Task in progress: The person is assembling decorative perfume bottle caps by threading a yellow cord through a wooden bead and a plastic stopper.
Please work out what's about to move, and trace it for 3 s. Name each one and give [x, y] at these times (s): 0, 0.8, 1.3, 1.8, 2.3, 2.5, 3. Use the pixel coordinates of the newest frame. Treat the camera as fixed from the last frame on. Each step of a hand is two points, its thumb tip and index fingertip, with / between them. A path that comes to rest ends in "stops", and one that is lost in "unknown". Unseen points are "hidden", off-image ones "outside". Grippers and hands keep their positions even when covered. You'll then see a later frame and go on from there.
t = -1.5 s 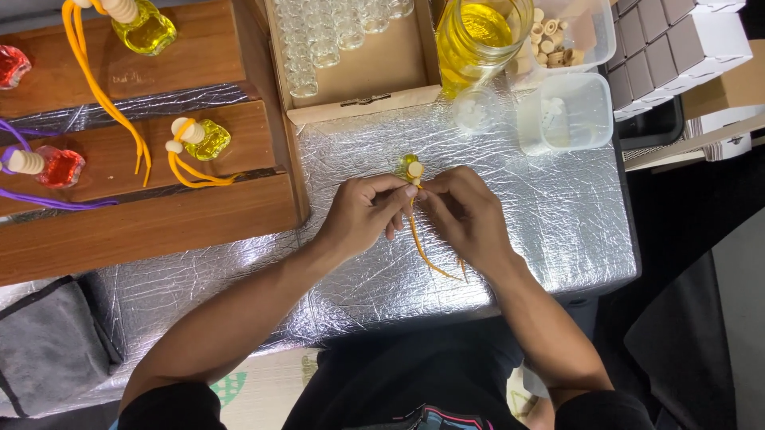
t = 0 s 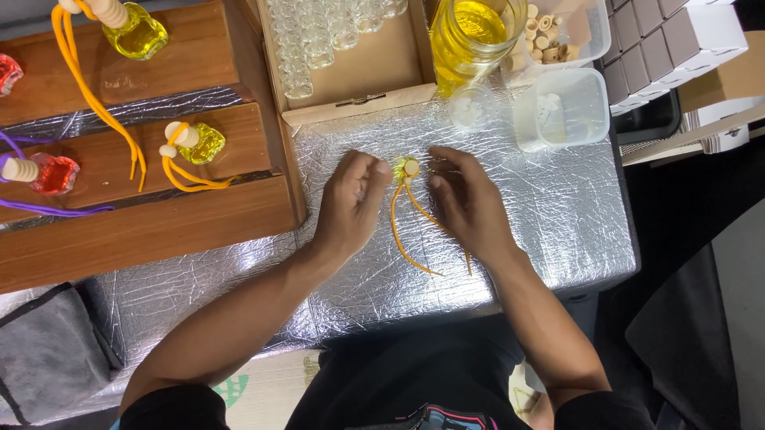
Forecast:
small yellow perfume bottle with wooden cap and cord: [406, 170] [427, 172] [439, 161] [413, 168] [385, 121] [378, 120] [383, 110]
left hand: [384, 168]/[390, 182] [386, 170]/[394, 185] [361, 164]/[352, 150] [390, 180]/[403, 170] [380, 177]/[377, 131] [382, 178]/[372, 127] [387, 180]/[377, 124]
right hand: [436, 177]/[433, 150] [431, 177]/[433, 162] [442, 169]/[448, 155] [420, 176]/[422, 160] [406, 146]/[396, 122] [399, 151]/[388, 123] [400, 154]/[391, 116]

